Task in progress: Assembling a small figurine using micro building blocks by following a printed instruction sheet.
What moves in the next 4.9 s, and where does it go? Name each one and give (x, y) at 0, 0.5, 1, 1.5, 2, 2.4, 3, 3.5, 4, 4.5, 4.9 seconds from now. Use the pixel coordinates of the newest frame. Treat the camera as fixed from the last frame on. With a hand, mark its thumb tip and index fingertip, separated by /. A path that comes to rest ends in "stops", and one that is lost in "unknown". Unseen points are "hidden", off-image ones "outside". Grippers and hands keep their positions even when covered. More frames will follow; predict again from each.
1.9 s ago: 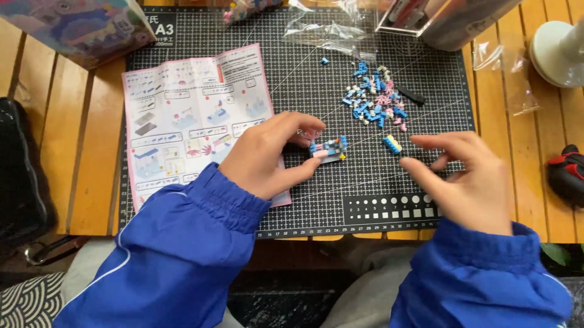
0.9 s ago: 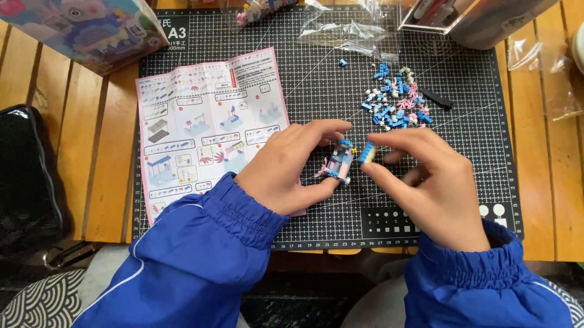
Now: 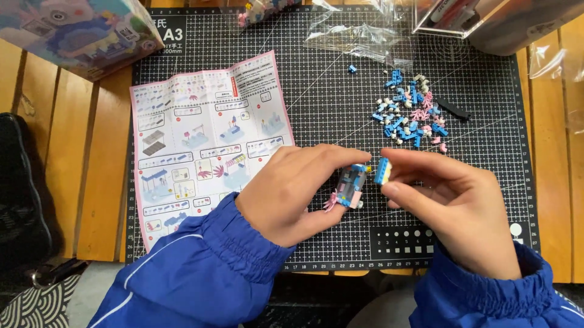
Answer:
blue and pale yellow block strip: (382, 171) (366, 181) (361, 179) (358, 182) (357, 182) (360, 180) (361, 180) (361, 185) (359, 181) stops
right hand: (386, 190)/(385, 154) (370, 201)/(367, 164) (365, 181)/(360, 165) (362, 183)/(364, 164) (361, 186)/(364, 163) (363, 184)/(362, 162) (363, 186)/(364, 158) (362, 173)/(370, 160) (359, 177)/(362, 161) (355, 185)/(362, 163) (358, 184)/(363, 160)

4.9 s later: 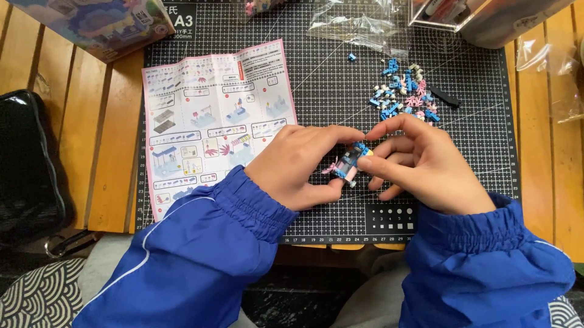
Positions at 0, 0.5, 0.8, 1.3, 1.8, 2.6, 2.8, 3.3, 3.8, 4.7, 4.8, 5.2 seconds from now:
micro block model with pink plume: (349, 164) (343, 145) (345, 148) (344, 149) (344, 139) (342, 148) (341, 151) (339, 145) (343, 138) (338, 141) stops
blue and pale yellow block strip: (364, 154) (353, 144) (351, 148) (351, 149) (355, 134) (354, 134) (353, 138) (349, 135) (352, 136) (347, 141) stops
left hand: (340, 178)/(360, 137) (311, 148)/(341, 107) (334, 145)/(334, 108) (334, 144)/(337, 111) (327, 128)/(326, 85) (343, 165)/(348, 132) (346, 168)/(352, 135) (334, 162)/(355, 125) (319, 156)/(329, 113) (327, 131)/(310, 94) (309, 129)/(304, 94) (317, 149)/(318, 104)
right hand: (362, 163)/(367, 142) (367, 138)/(366, 139) (363, 141)/(357, 132) (362, 141)/(357, 137) (361, 160)/(362, 138) (363, 161)/(356, 148) (359, 167)/(355, 148) (354, 162)/(356, 141) (368, 132)/(362, 119) (363, 129)/(355, 126) (364, 125)/(356, 125) (353, 138)/(353, 127)

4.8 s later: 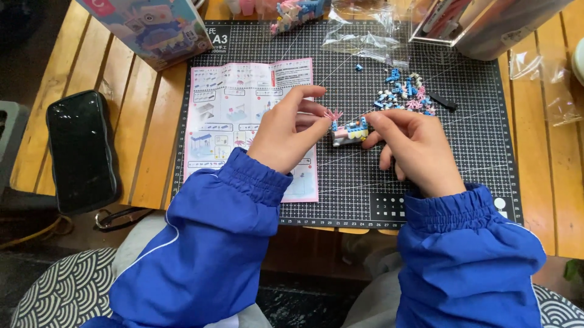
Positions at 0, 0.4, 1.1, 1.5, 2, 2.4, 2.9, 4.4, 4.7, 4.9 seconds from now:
micro block model with pink plume: (349, 133) (349, 135) (354, 126) (354, 126) (354, 126) (354, 126) (354, 126) (334, 81) (336, 76) (336, 76)
blue and pale yellow block strip: (358, 132) (356, 133) (362, 127) (362, 127) (362, 127) (362, 127) (362, 127) (342, 82) (342, 75) (342, 75)
left hand: (325, 120)/(321, 92) (332, 138)/(333, 100) (315, 125)/(330, 91) (270, 161)/(268, 110) (242, 168)/(195, 119) (242, 174)/(205, 119) (238, 174)/(228, 141) (271, 197)/(276, 168) (273, 192)/(278, 163) (270, 193)/(277, 163)
right hand: (372, 115)/(366, 119) (362, 127)/(363, 121) (386, 130)/(380, 120) (379, 138)/(391, 115) (273, 183)/(270, 152) (275, 180)/(265, 144) (277, 184)/(271, 151) (330, 95)/(345, 66) (301, 145)/(303, 114) (293, 176)/(282, 139)

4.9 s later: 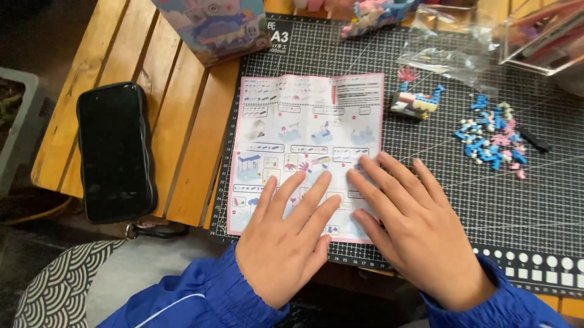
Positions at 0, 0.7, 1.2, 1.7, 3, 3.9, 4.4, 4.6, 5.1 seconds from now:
pink-bordered instruction sheet: (306, 156) (306, 156) (306, 156) (306, 156) (371, 141) (378, 136) (317, 143) (315, 140) (312, 133)
left hand: (324, 232)/(338, 199) (346, 215)/(339, 173) (331, 220)/(304, 214) (316, 217)/(316, 191) (306, 88)/(274, 55) (322, 131)/(294, 63) (304, 133)/(273, 69) (302, 131)/(271, 69) (299, 129)/(266, 69)
right hand: (355, 216)/(349, 174) (363, 221)/(360, 185) (371, 215)/(383, 174) (348, 183)/(387, 148) (469, 146)/(440, 133) (457, 148)/(445, 148) (515, 145)/(509, 135) (582, 109)/(581, 112) outside

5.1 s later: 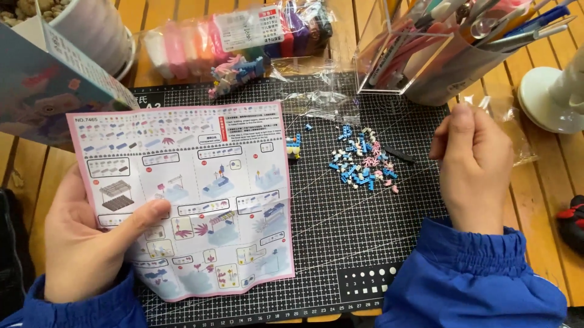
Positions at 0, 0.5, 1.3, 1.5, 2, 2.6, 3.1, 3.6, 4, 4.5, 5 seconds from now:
pink-bordered instruction sheet: (190, 199) (190, 199) (186, 196) (186, 196) (195, 201) (201, 202) (201, 203) (199, 204) (198, 202) (195, 201) (185, 201)
left hand: (162, 203)/(120, 151) (163, 204)/(121, 148) (165, 203)/(123, 149) (165, 201)/(124, 149) (169, 205)/(129, 150) (173, 206)/(133, 149) (175, 206)/(142, 155) (173, 209)/(140, 154) (170, 207)/(133, 149) (169, 207)/(131, 151) (159, 206)/(114, 150)
right hand: (463, 107)/(437, 139) (377, 134)/(366, 130) (407, 163)/(399, 157) (398, 165)/(388, 159) (385, 164)/(381, 161) (384, 160)/(382, 157) (377, 161)/(386, 160) (389, 149)/(397, 153) (308, 213)/(322, 206) (296, 204)/(307, 209) (289, 215)/(292, 209)

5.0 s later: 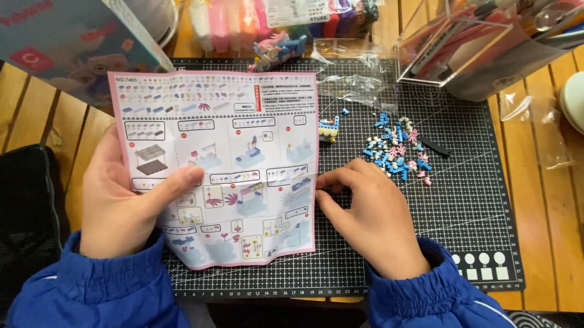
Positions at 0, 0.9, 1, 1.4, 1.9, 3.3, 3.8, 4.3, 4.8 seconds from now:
pink-bordered instruction sheet: (222, 168) (220, 171) (221, 171) (226, 169) (228, 166) (219, 165) (218, 166) (218, 166) (186, 175)
left hand: (198, 169)/(157, 111) (195, 171)/(157, 113) (198, 171)/(159, 111) (197, 172)/(163, 113) (197, 172)/(161, 111) (197, 167)/(162, 110) (198, 166)/(161, 110) (199, 168)/(160, 112) (163, 179)/(124, 130)
right hand: (316, 194)/(319, 189) (391, 117)/(397, 119) (390, 116)/(397, 118) (397, 115)/(398, 117) (363, 167)/(372, 169) (438, 170)/(428, 164) (432, 169)/(425, 161) (431, 170)/(428, 163) (458, 143)/(453, 134)

